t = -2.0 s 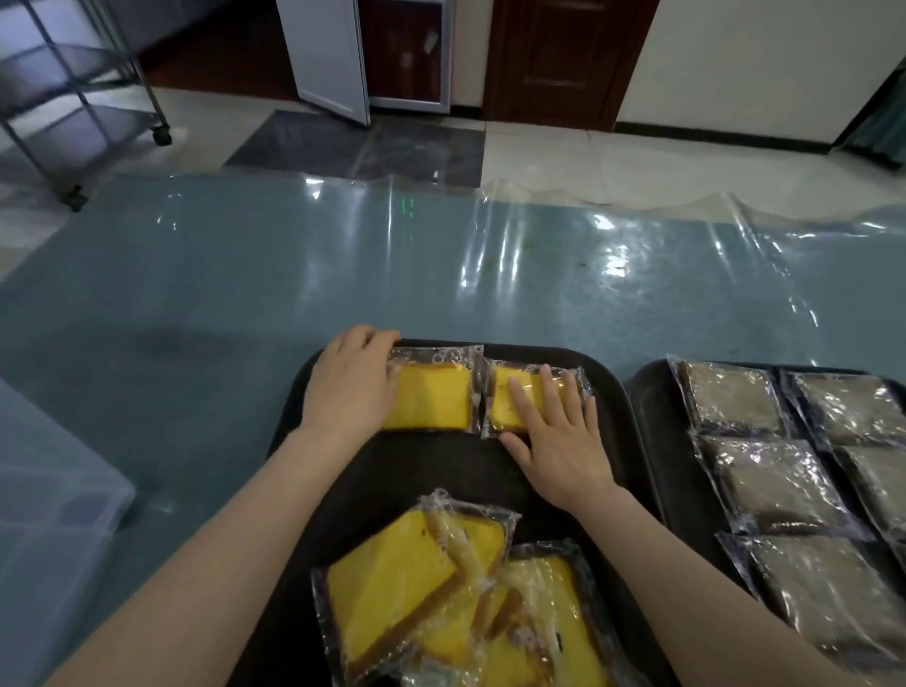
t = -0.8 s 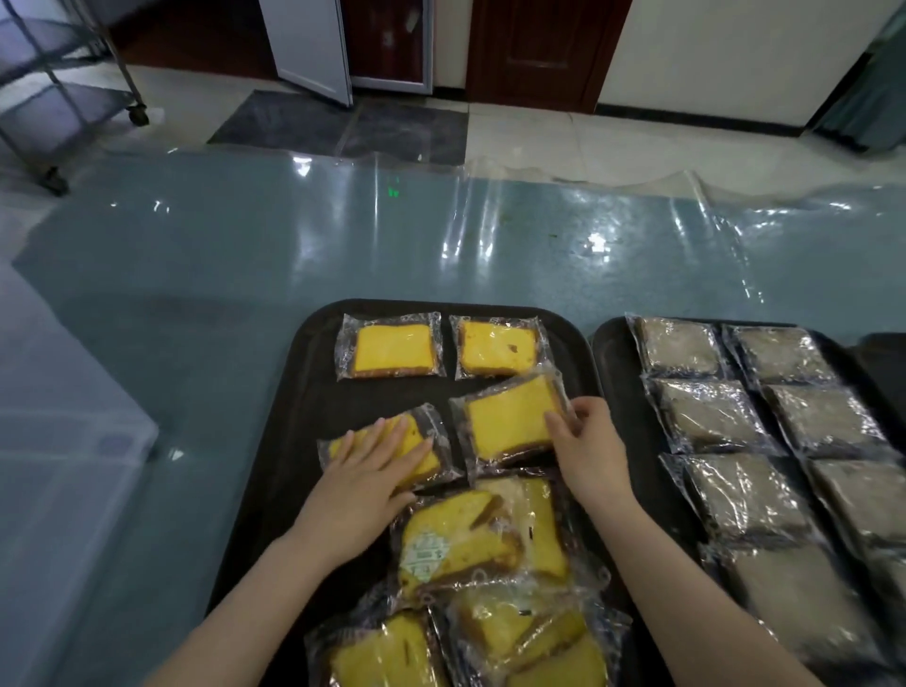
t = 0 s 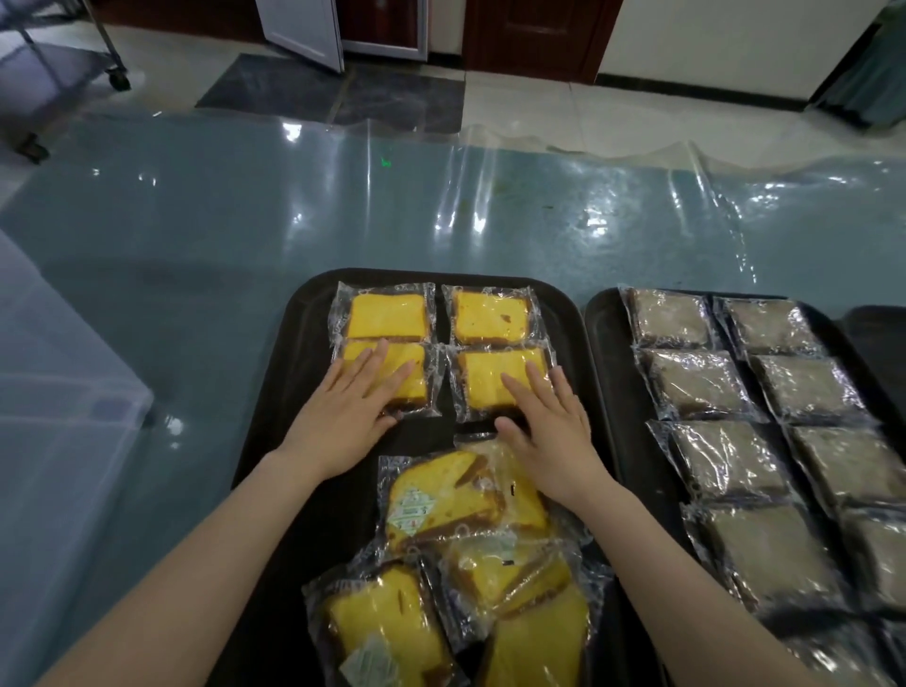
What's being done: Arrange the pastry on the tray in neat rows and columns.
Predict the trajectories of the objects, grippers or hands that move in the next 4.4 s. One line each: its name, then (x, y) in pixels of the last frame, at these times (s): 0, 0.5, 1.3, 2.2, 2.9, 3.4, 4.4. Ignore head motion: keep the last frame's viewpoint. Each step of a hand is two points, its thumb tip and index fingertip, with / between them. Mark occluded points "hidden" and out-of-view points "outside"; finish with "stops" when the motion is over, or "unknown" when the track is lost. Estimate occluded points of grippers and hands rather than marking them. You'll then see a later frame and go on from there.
wrapped yellow cake slice: (442, 499) (435, 574) (362, 507) (381, 463) (381, 458) (374, 445) (374, 445)
wrapped yellow cake slice: (517, 489) (514, 539) (536, 461) (513, 457) (513, 454) (518, 460) (518, 460)
wrapped yellow cake slice: (385, 630) (385, 630) (385, 630) (385, 630) (385, 630) outside (362, 601)
wrapped yellow cake slice: (503, 569) (503, 569) (503, 569) (503, 569) (503, 569) (508, 626) (528, 544)
left hand: (398, 412)/(407, 355) (420, 613)/(470, 545) (357, 482)/(348, 424) (426, 432)/(415, 376) (388, 459)/(361, 396) outside/(320, 619) (442, 623)/(392, 541)
right hand: (497, 417)/(502, 370) (494, 612)/(514, 502) (540, 503)/(526, 450) (501, 418)/(502, 370) (507, 458)/(503, 430) (524, 665)/(526, 595) (529, 634)/(512, 569)

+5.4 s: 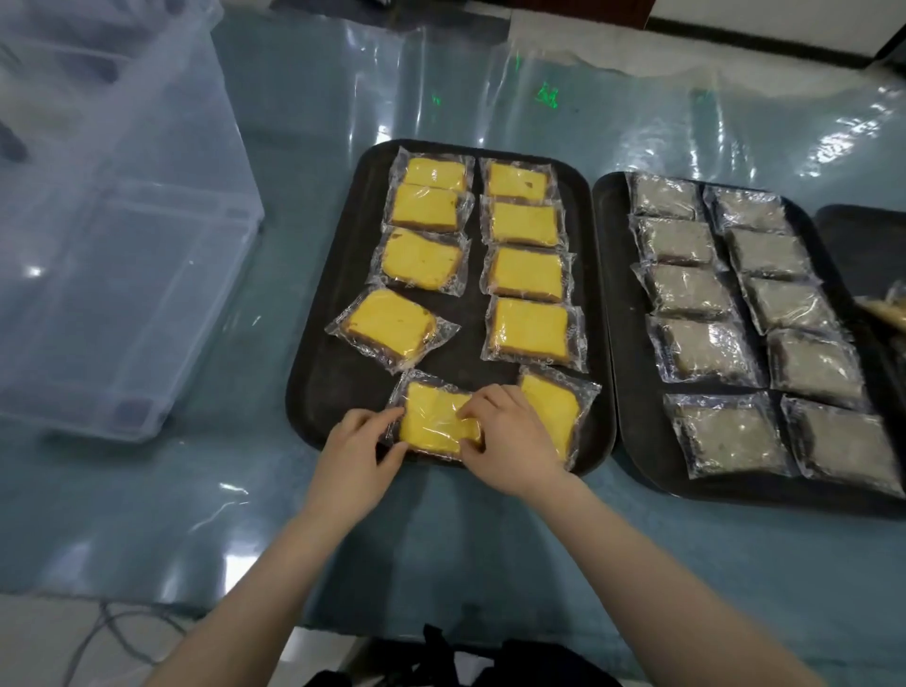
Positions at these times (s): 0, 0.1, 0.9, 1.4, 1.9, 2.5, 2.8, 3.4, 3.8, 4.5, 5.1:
wrapped yellow cake slice: (391, 323) (391, 323) (391, 323) (391, 323) (386, 312) (427, 298) (424, 303) (424, 303) (424, 304) (423, 329) (425, 330)
wrapped yellow cake slice: (531, 329) (531, 329) (531, 329) (531, 329) (530, 326) (527, 330) (524, 326) (519, 339) (519, 339) (534, 352) (525, 357)
wrapped yellow cake slice: (439, 421) (441, 423) (414, 416) (420, 417) (422, 416) (422, 416) (427, 405) (411, 405) stops
wrapped yellow cake slice: (551, 414) (551, 414) (521, 434) (519, 414) (520, 416) (520, 416) (520, 416) (525, 418) stops
left hand: (402, 441)/(399, 404) (404, 436)/(400, 397) (436, 427)/(429, 377) (433, 414)/(419, 362) (415, 340)/(406, 320) (443, 353)/(453, 321) (467, 408)/(454, 353) (465, 418)/(429, 355) (470, 364)/(447, 304) (450, 385)/(439, 353) (459, 297)/(451, 253)
right hand: (463, 439)/(459, 412) (469, 440)/(462, 416) (547, 446)/(519, 399) (507, 434)/(518, 386) (526, 364)/(532, 327) (510, 354)/(513, 312) (496, 360)/(514, 315) (479, 422)/(498, 359) (494, 367)/(501, 326) (507, 371)/(516, 337) (502, 291)/(509, 258)

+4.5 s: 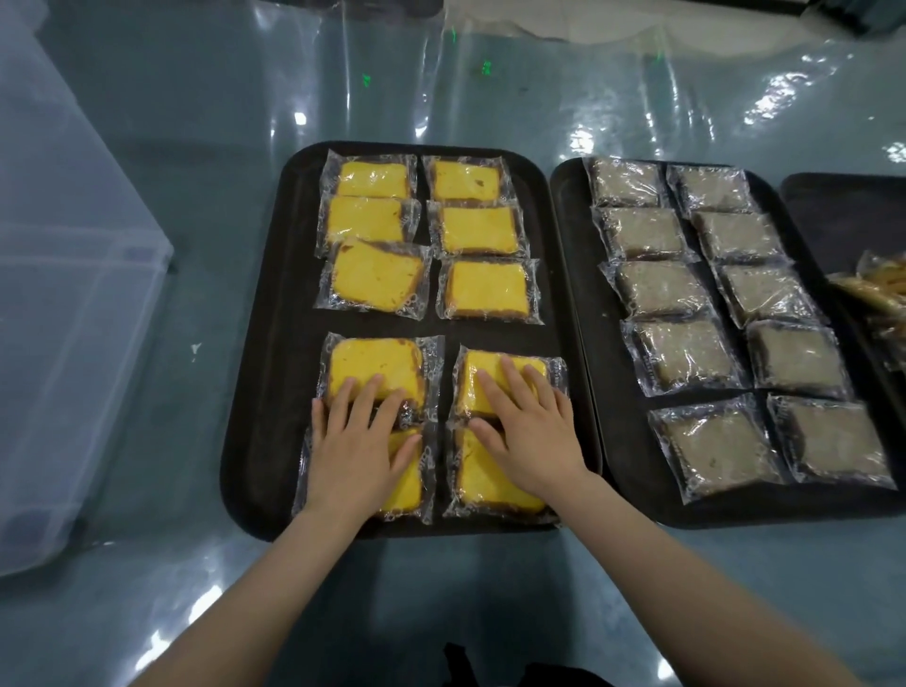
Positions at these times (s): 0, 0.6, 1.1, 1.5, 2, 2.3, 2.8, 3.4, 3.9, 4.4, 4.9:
wrapped yellow cake slice: (375, 276) (374, 280) (369, 295) (364, 300) stops
wrapped yellow cake slice: (488, 288) (488, 287) (492, 303) (490, 306) (498, 313) stops
wrapped yellow cake slice: (375, 373) (378, 374) (378, 374) (378, 374) (378, 374) (378, 374) (352, 375) stops
wrapped yellow cake slice: (371, 472) (371, 472) (371, 472) (371, 472) (371, 472) (371, 472) (371, 472) (363, 470) (345, 471) stops
left hand: (413, 436)/(397, 396) (414, 327)/(398, 277) (415, 338)/(396, 294) (410, 323)/(386, 279) (438, 347)/(404, 291) (420, 354)/(400, 302) (406, 367)/(374, 311) (413, 480)/(372, 389) (391, 483)/(343, 379) (394, 453)/(344, 362) (392, 264)/(370, 208)
right hand: (475, 417)/(482, 367) (462, 313)/(465, 273) (458, 330)/(468, 289) (463, 315)/(470, 283) (466, 347)/(480, 304) (459, 347)/(474, 307) (466, 367)/(480, 320) (447, 463)/(457, 394) (452, 442)/(476, 379) (448, 414)/(469, 352) (460, 255)/(469, 216)

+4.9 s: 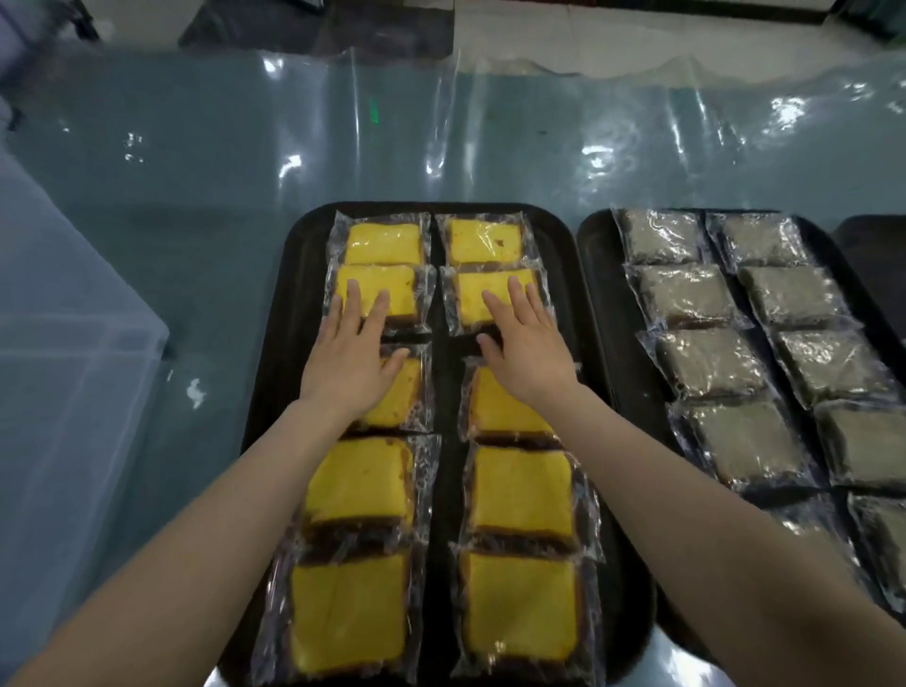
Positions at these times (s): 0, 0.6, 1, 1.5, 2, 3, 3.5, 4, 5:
left hand: (405, 347)/(381, 286) (421, 324)/(396, 273) (432, 296)/(406, 250) (528, 416)/(499, 325) (813, 607)/(796, 500) outside outside outside outside
right hand: (482, 333)/(491, 287) (465, 287)/(479, 248) (461, 277)/(480, 238) (598, 434)/(610, 375) (893, 598)/(891, 533) outside outside outside outside

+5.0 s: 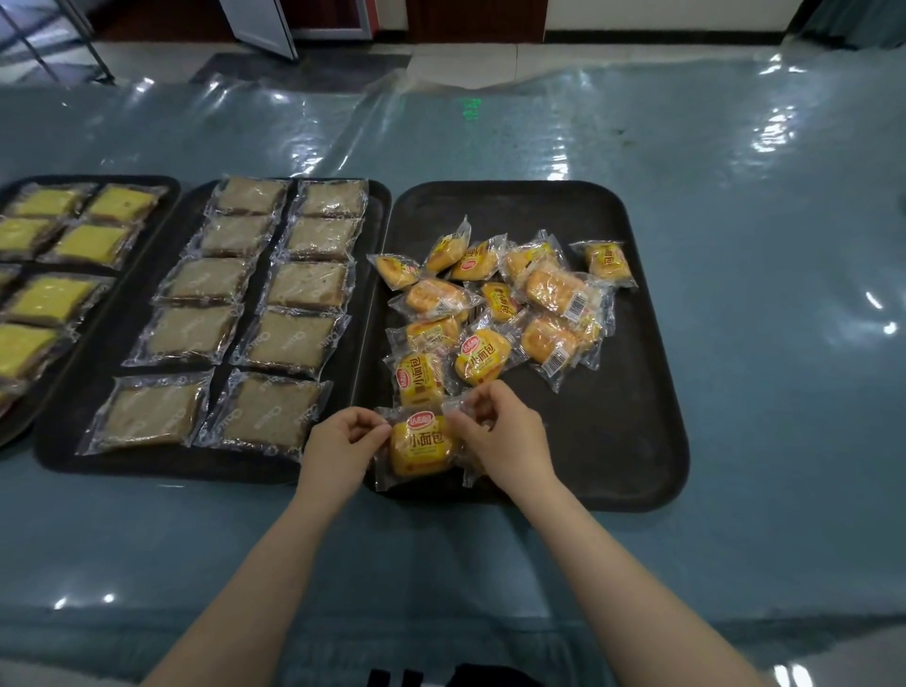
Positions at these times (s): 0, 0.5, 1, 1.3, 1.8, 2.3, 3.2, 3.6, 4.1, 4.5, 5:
small wrapped bun: (484, 446) (490, 451) (488, 451) (500, 450) (500, 450) (500, 450) (513, 453) stops
small wrapped bun: (481, 356) (481, 356) (481, 356) (477, 356) (564, 395) (615, 436) (605, 456) stops
small wrapped bun: (419, 378) (419, 378) (419, 378) (419, 378) (419, 378) (419, 378) (419, 378) (420, 372) (428, 344) (425, 379) (422, 380)
small wrapped bun: (432, 336) (432, 336) (432, 336) (432, 336) (432, 336) (432, 336) (432, 336) (432, 336) (432, 336) (457, 318) (501, 352)
small wrapped bun: (549, 343) (549, 343) (549, 343) (549, 343) (549, 343) (549, 343) (549, 343) (549, 343) (560, 316) stops
left hand: (384, 428)/(386, 425) (441, 444)/(441, 399) (440, 453)/(424, 403) (413, 451)/(393, 401) (440, 459)/(428, 406) (465, 435)/(461, 384) (512, 466)/(503, 403) (453, 393)/(407, 342) (441, 363)/(443, 308) (437, 396)/(451, 353) (461, 407)/(471, 369)
right hand: (445, 411)/(466, 407) (461, 464)/(478, 412) (467, 416)/(485, 376) (467, 353)/(500, 308) (571, 379)/(615, 352) (565, 450)/(573, 409) (562, 446)/(566, 406) (499, 388)/(496, 363) (514, 340)/(497, 311) (487, 331)/(471, 313) (497, 370)/(508, 345)

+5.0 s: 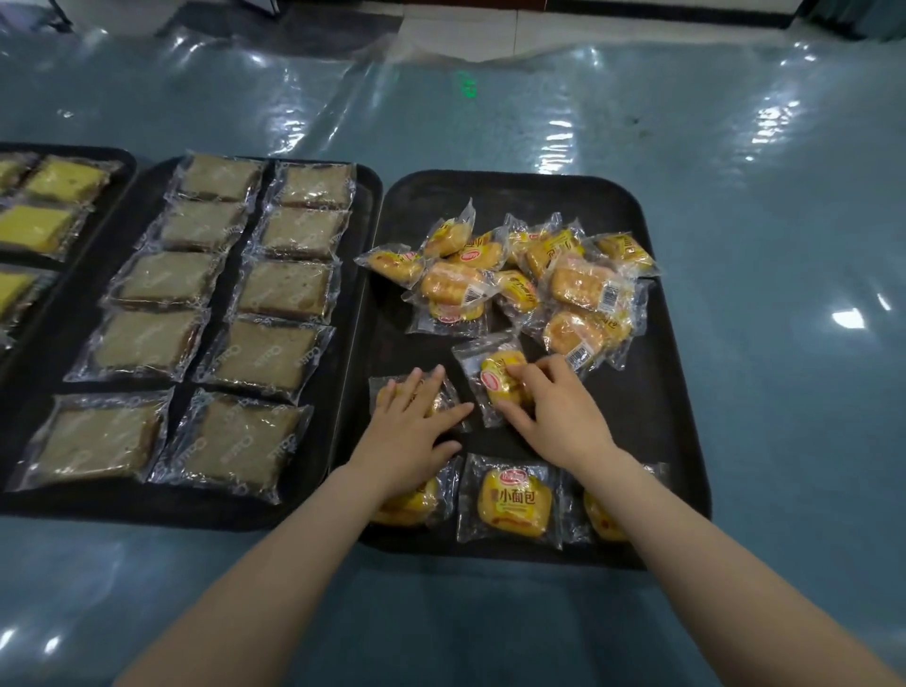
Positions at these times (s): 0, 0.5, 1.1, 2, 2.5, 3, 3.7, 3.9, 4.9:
small wrapped bun: (504, 377) (510, 401) (502, 416) stops
small wrapped bun: (572, 336) (572, 336) (572, 336) (569, 338) (583, 400) (613, 426) stops
small wrapped bun: (452, 283) (452, 283) (452, 283) (452, 283) (452, 283) (452, 283) (454, 286) (457, 283) (455, 329)
small wrapped bun: (586, 286) (586, 286) (586, 286) (586, 286) (586, 286) (586, 286) (579, 282) (570, 278) (567, 303)
small wrapped bun: (395, 265) (395, 265) (395, 265) (395, 265) (395, 265) (395, 265) (395, 265) (395, 265) (380, 302)
small wrapped bun: (446, 237) (446, 237) (446, 237) (446, 237) (446, 237) (446, 237) (446, 237) (446, 237) (459, 264)
small wrapped bun: (478, 254) (478, 254) (478, 254) (478, 254) (478, 254) (478, 254) (478, 254) (478, 254) (490, 283)
small wrapped bun: (542, 249) (542, 249) (542, 249) (542, 249) (542, 249) (542, 249) (542, 249) (542, 249) (517, 242)
left hand: (459, 438)/(470, 393) (447, 426)/(457, 386) (455, 439)/(454, 388) (468, 414)/(470, 362) (543, 376)/(549, 375) (511, 387)/(520, 372) (459, 324)/(454, 271) (487, 291)/(463, 240) (495, 270)/(464, 215)
right hand: (501, 398)/(512, 368) (503, 407)/(492, 377) (493, 432)/(477, 388) (582, 354)/(587, 327) (629, 362)/(620, 351) (626, 402)/(658, 365) (556, 321)/(570, 268) (550, 295)/(563, 256) (529, 244)/(508, 221)

